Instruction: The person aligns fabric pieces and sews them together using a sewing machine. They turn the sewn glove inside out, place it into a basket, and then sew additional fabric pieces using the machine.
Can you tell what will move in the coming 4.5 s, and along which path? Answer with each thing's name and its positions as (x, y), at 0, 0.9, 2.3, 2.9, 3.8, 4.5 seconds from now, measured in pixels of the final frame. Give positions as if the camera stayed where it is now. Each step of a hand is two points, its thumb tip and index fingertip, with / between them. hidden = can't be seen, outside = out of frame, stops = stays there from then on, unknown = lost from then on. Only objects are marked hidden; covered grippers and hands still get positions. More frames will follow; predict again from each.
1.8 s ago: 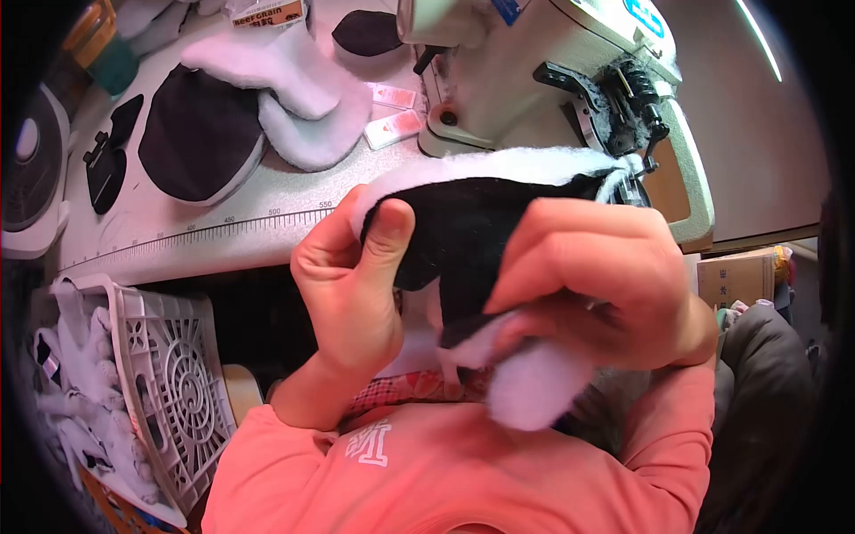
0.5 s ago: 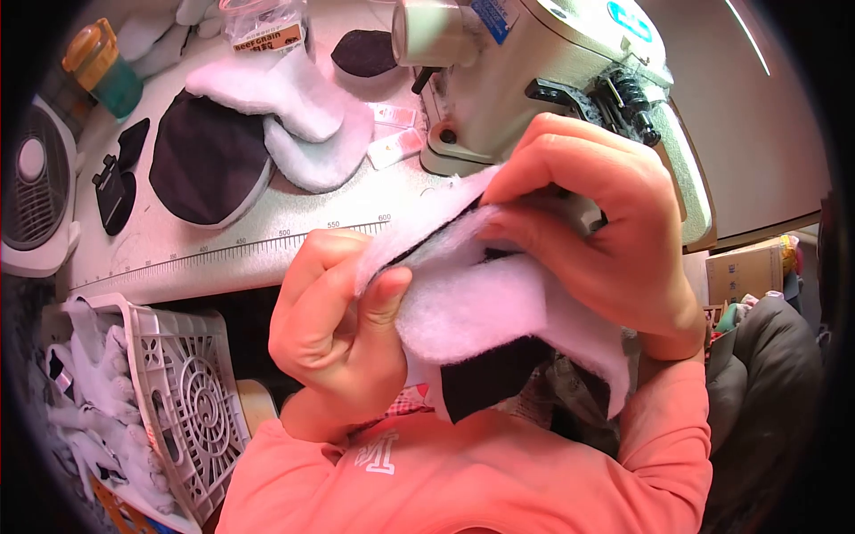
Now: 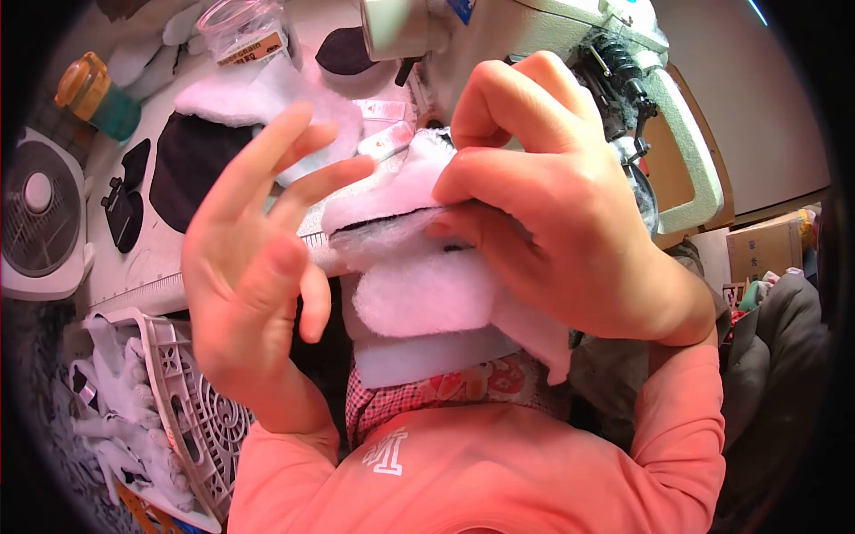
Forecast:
black and white fleece glove fabric: (427, 260) (514, 256) (547, 196) (568, 188) (561, 192) (556, 212)
left hand: (301, 201)/(292, 106) (487, 223)/(488, 207) (522, 199)/(517, 174) (578, 164)/(591, 145) (543, 218)/(559, 165) (540, 210)/(541, 199)
right hand: (456, 219)/(462, 192) (569, 207)/(574, 189) (477, 297)/(492, 267) (510, 256)/(542, 240) (700, 222)/(691, 201) (574, 221)/(572, 188)

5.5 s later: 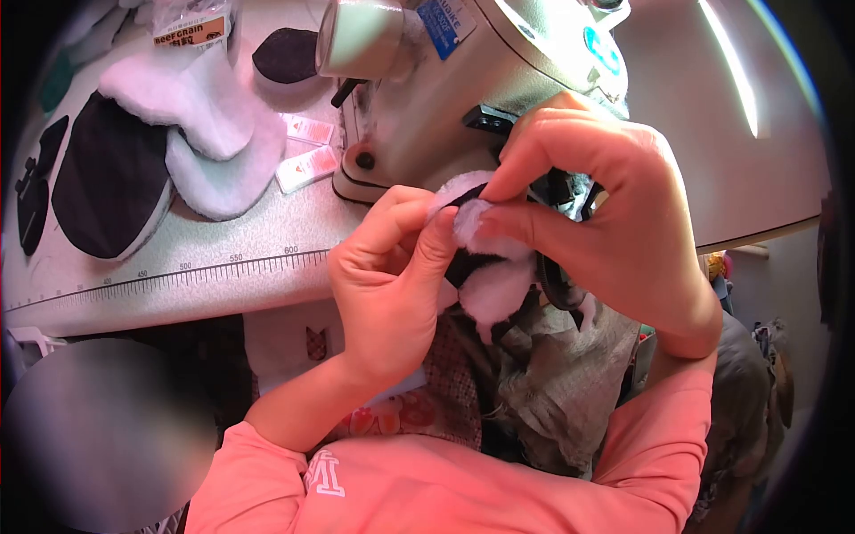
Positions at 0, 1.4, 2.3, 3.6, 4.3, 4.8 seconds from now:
black and white fleece glove fabric: (484, 254) (478, 229) (518, 228) (489, 238) (481, 237) (477, 237)
left hand: (456, 218)/(467, 208) (443, 222)/(441, 193) (504, 240)/(514, 226) (503, 235)/(531, 218) (515, 231)/(527, 215) (505, 232)/(512, 213)
right hand: (493, 225)/(514, 197) (452, 329)/(458, 299) (655, 262)/(648, 249) (411, 299)/(432, 256) (416, 311)/(434, 265) (415, 309)/(435, 262)

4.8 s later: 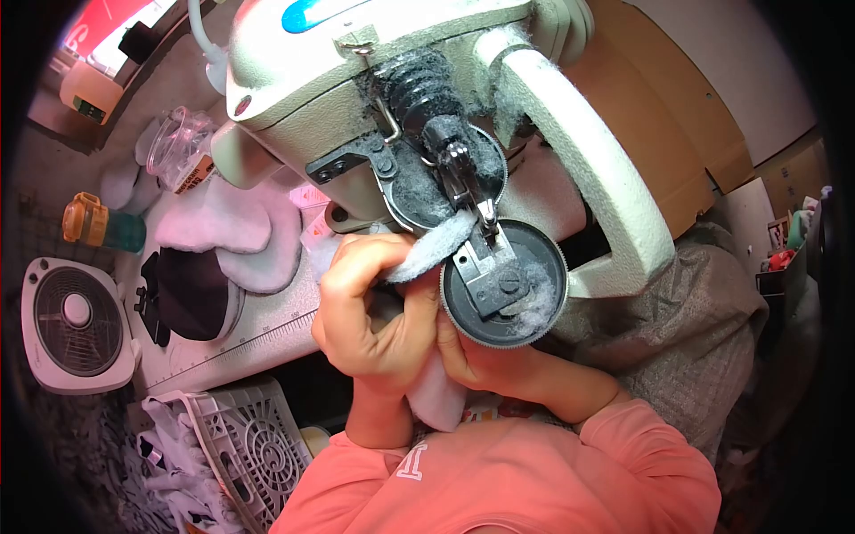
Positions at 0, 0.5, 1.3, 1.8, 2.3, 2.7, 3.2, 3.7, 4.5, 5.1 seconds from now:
black and white fleece glove fabric: (434, 256) (433, 253) (425, 245) (436, 266) (430, 267) (435, 263) (406, 278) (387, 274) (422, 284) (370, 313)
left hand: (437, 252)/(397, 246) (436, 255)/(402, 256) (442, 265)/(438, 244) (418, 253)/(401, 254) (410, 244)/(397, 249) (405, 271)/(399, 263) (385, 294)/(372, 285) (365, 263)/(350, 262) (420, 293)/(381, 273) (344, 325)/(292, 251)
right hand: (421, 332)/(415, 288) (421, 334)/(413, 295) (405, 334)/(403, 303) (407, 342)/(400, 302) (388, 340)/(394, 316) (387, 337)/(390, 301) (380, 335)/(380, 308) (380, 327)/(384, 293) (485, 315)/(498, 273) (428, 368)/(409, 350)

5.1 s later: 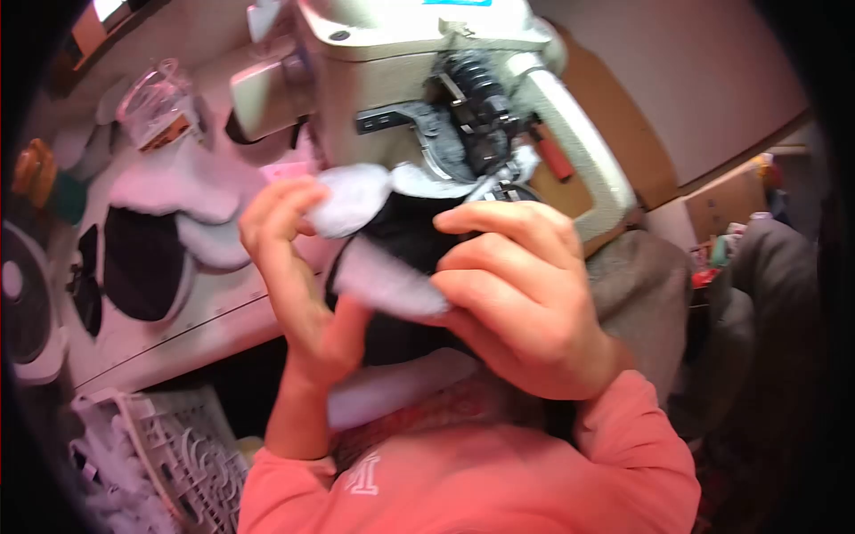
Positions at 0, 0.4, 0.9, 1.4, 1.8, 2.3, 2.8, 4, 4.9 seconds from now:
black and white fleece glove fabric: (401, 254) (366, 274) (386, 300) (372, 309) (376, 309) (365, 306) (400, 288) (409, 278) (452, 247)
left hand: (366, 271)/(319, 192) (364, 209)/(359, 188) (344, 242)/(348, 221) (334, 276)/(337, 254) (336, 281)/(325, 277) (316, 292)/(315, 280) (360, 270)/(360, 226) (396, 239)/(377, 228) (452, 207)/(447, 194)
right hand: (450, 309)/(444, 284) (404, 322)/(407, 303) (386, 285)/(373, 264) (360, 274)/(384, 263) (388, 283)/(371, 259) (391, 262)/(367, 237) (406, 230)/(396, 213) (556, 150)/(536, 145) (432, 341)/(426, 264)

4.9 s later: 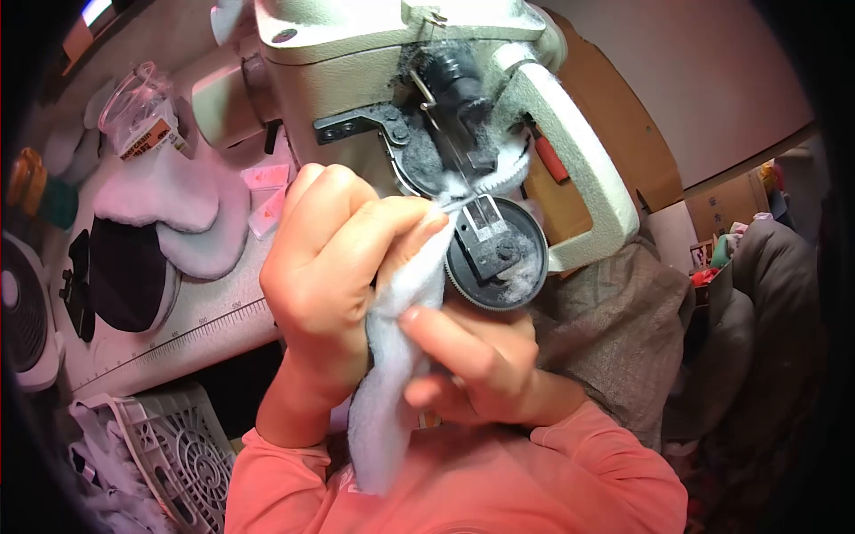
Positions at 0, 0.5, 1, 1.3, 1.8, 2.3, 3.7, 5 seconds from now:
black and white fleece glove fabric: (421, 274) (443, 261) (438, 267) (439, 266) (399, 280) (399, 269) (457, 248) (436, 231)
left hand: (424, 225)/(415, 213) (429, 227)/(429, 217) (425, 258)/(395, 210) (424, 264)/(405, 240) (411, 235)/(402, 210) (385, 215)/(388, 203) (448, 231)/(433, 214) (425, 235)/(425, 216)
right hand: (397, 376)/(392, 292) (470, 243)/(479, 235) (581, 206)/(594, 191) (488, 288)/(491, 199) (422, 334)/(398, 278) (439, 230)/(410, 213) (732, 247)/(670, 223) (420, 275)/(442, 220)

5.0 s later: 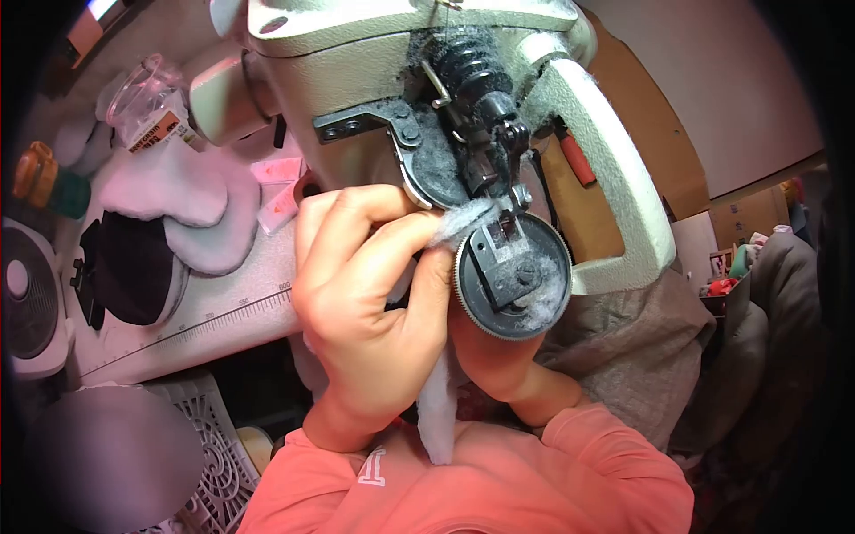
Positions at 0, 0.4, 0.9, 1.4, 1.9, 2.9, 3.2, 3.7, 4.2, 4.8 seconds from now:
black and white fleece glove fabric: (452, 240) (451, 231) (449, 234) (438, 234) (419, 259) (413, 259) (415, 254) (408, 262) (307, 316) (219, 357)
left hand: (438, 246)/(438, 227) (446, 244)/(441, 227) (417, 244)/(428, 230) (423, 255)/(429, 227) (388, 286)/(399, 237) (404, 263)/(373, 266) (414, 253)/(389, 242) (401, 291)/(377, 274) (258, 354)/(263, 349) (233, 420)/(200, 373)
right hand: (433, 283)/(459, 226) (429, 293)/(473, 249) (377, 323)/(408, 261) (379, 323)/(395, 270) (381, 332)/(400, 270) (363, 347)/(386, 261) (361, 350)/(397, 257) (433, 354)/(453, 315) (345, 390)/(347, 373) (278, 359)/(257, 338)

